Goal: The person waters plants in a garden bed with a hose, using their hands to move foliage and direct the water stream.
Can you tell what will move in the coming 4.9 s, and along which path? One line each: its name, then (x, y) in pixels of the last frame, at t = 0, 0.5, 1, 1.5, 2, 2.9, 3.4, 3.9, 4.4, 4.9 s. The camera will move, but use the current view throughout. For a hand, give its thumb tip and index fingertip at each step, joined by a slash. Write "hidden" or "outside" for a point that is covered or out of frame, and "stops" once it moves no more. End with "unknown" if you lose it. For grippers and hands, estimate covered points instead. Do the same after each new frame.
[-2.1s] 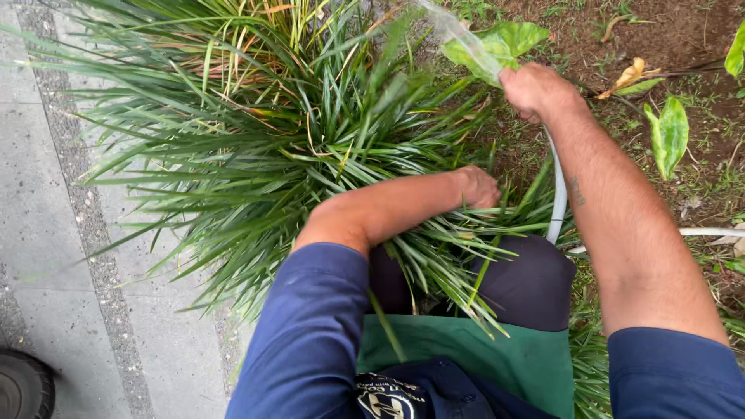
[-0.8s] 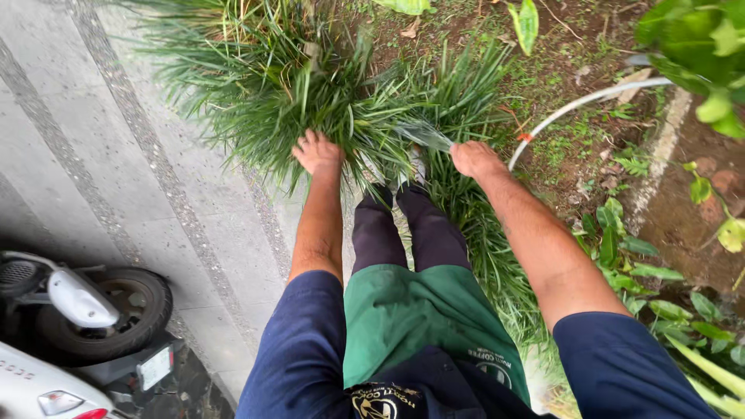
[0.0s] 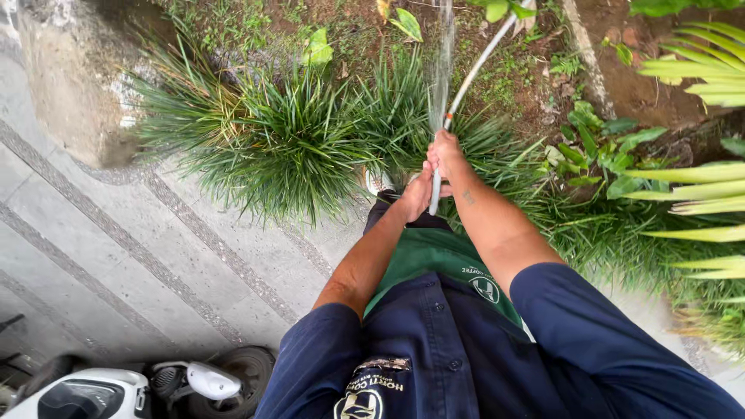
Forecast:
white garden hose: (451, 116) (433, 141) (428, 148) (444, 140) (458, 138) (471, 101) (461, 113) (454, 124) (444, 120) (437, 115)
left hand: (427, 160)/(450, 169) (411, 201)/(421, 211) (411, 210)/(420, 218) (416, 215)/(422, 219) (424, 204)/(433, 209) (451, 172)/(455, 176) (439, 181)/(442, 184) (429, 191)/(434, 194) (422, 190)/(428, 192) (416, 185)/(420, 187)
right hand: (439, 128)/(436, 143) (418, 150)/(412, 172) (419, 161)/(412, 183) (411, 165)/(409, 186) (426, 160)/(421, 175) (473, 120)/(460, 139) (457, 132)/(447, 148) (436, 143)/(430, 158) (431, 140)/(425, 157) (434, 138)/(423, 154)

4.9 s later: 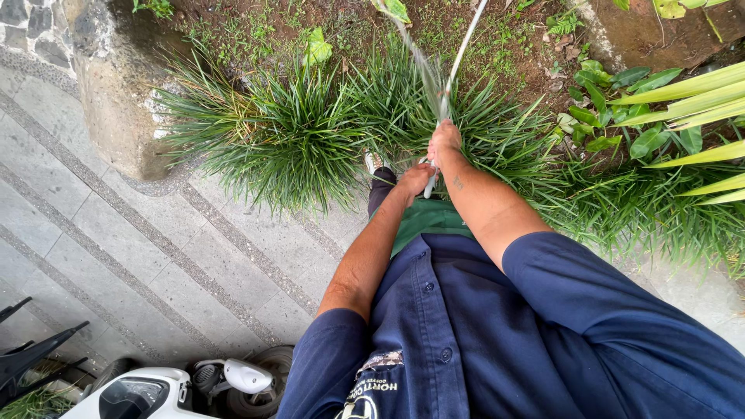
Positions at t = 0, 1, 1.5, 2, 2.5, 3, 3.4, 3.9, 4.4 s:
white garden hose: (447, 94) (462, 95) (463, 87) (444, 93) (436, 100) (435, 107) (433, 112) stops
left hand: (433, 170)/(439, 172) (449, 175)/(453, 180) (455, 174)/(456, 181) (440, 165)/(441, 166) (441, 167)/(443, 165) (440, 162)/(443, 159) (442, 148)/(445, 148) (455, 138)/(459, 134) (452, 151)/(459, 160)
right hand: (447, 119)/(437, 137) (449, 132)/(446, 146) (442, 134)/(442, 148) (467, 114)/(452, 131) (472, 119)/(457, 135) (477, 121)/(461, 132) (481, 120)/(464, 131) (477, 118)/(460, 127) (472, 125)/(455, 136)

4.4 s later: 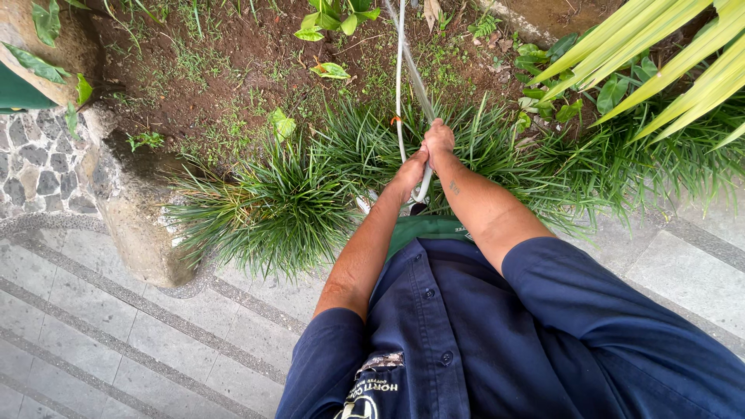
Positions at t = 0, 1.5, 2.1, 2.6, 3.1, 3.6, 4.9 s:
white garden hose: (398, 120) (383, 122) (392, 122) (417, 140) (426, 142) (437, 136) (419, 129)
left hand: (424, 148)/(435, 154) (405, 126)/(411, 124) (412, 121)/(421, 122) (447, 133)/(458, 131) (453, 135)/(464, 140) (452, 145)/(461, 151) (465, 173)/(457, 184)
right hand: (440, 119)/(427, 134) (433, 96)/(422, 109) (445, 85)/(430, 104) (493, 101)/(472, 120) (495, 105)/(477, 120) (485, 113)/(466, 129) (485, 158)/(478, 163)

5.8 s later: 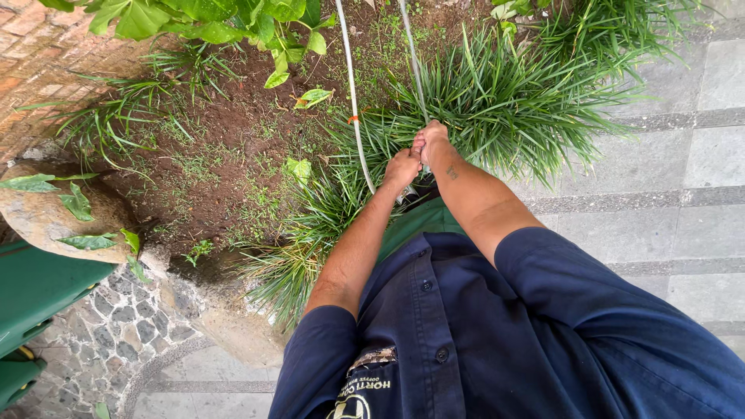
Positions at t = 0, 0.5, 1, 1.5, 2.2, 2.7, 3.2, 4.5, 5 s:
left hand: (418, 146)/(417, 162) (429, 157)/(429, 165) (426, 155)/(424, 166) (418, 157)/(410, 169) (418, 187)/(407, 192) (425, 203)/(414, 211) (436, 208)/(425, 220) (438, 211)/(429, 223) (441, 197)/(437, 209)
right hand: (430, 124)/(426, 131) (444, 133)/(437, 141) (442, 131)/(436, 140) (426, 149)/(424, 152) (424, 183)/(425, 186) (434, 195)/(433, 200) (435, 203)/(435, 208) (444, 203)/(441, 205) (457, 185)/(447, 189)

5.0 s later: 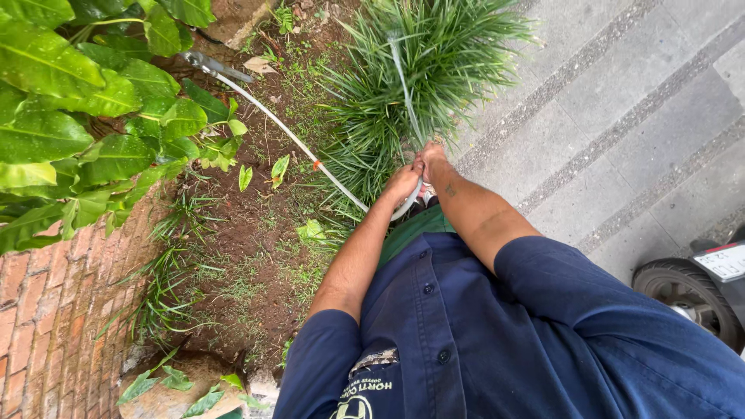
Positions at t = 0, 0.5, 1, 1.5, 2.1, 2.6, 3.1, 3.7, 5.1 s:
white garden hose: (318, 165) (313, 166) (312, 165) (315, 158) (312, 161) (317, 159) (318, 158) (322, 158) (393, 140)
left hand: (420, 162)/(425, 174) (417, 156)/(425, 168) (417, 158)/(423, 174) (405, 154)/(414, 163) (403, 156)/(414, 166) (408, 145)/(419, 155) (406, 142)/(417, 150) (415, 146)/(424, 155) (457, 107)/(453, 110)
right hand: (428, 143)/(421, 152) (421, 134)/(415, 145) (420, 141)/(414, 150) (405, 132)/(401, 143) (401, 152)/(400, 161) (411, 124)/(408, 134) (415, 117)/(405, 129) (422, 122)/(415, 132) (473, 45)/(479, 68)

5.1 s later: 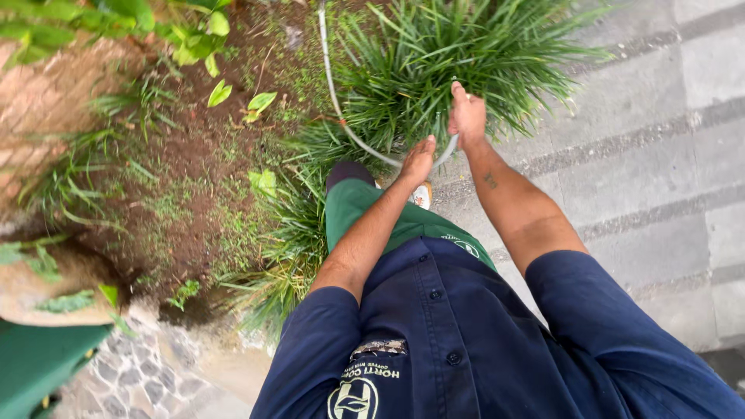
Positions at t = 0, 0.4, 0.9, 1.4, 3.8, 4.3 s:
white garden hose: (359, 142) (342, 126) (364, 119) (434, 90) (353, 44) (363, 43)
left hand: (430, 135)/(428, 137) (390, 125)/(387, 126) (348, 97)/(347, 101) (334, 56)/(329, 59) (281, 16)/(280, 10) (278, 6)/(280, 3)
right hand: (459, 83)/(458, 106) (413, 83)/(422, 96) (421, 62)/(432, 55) (393, 18)/(404, 13) unknown

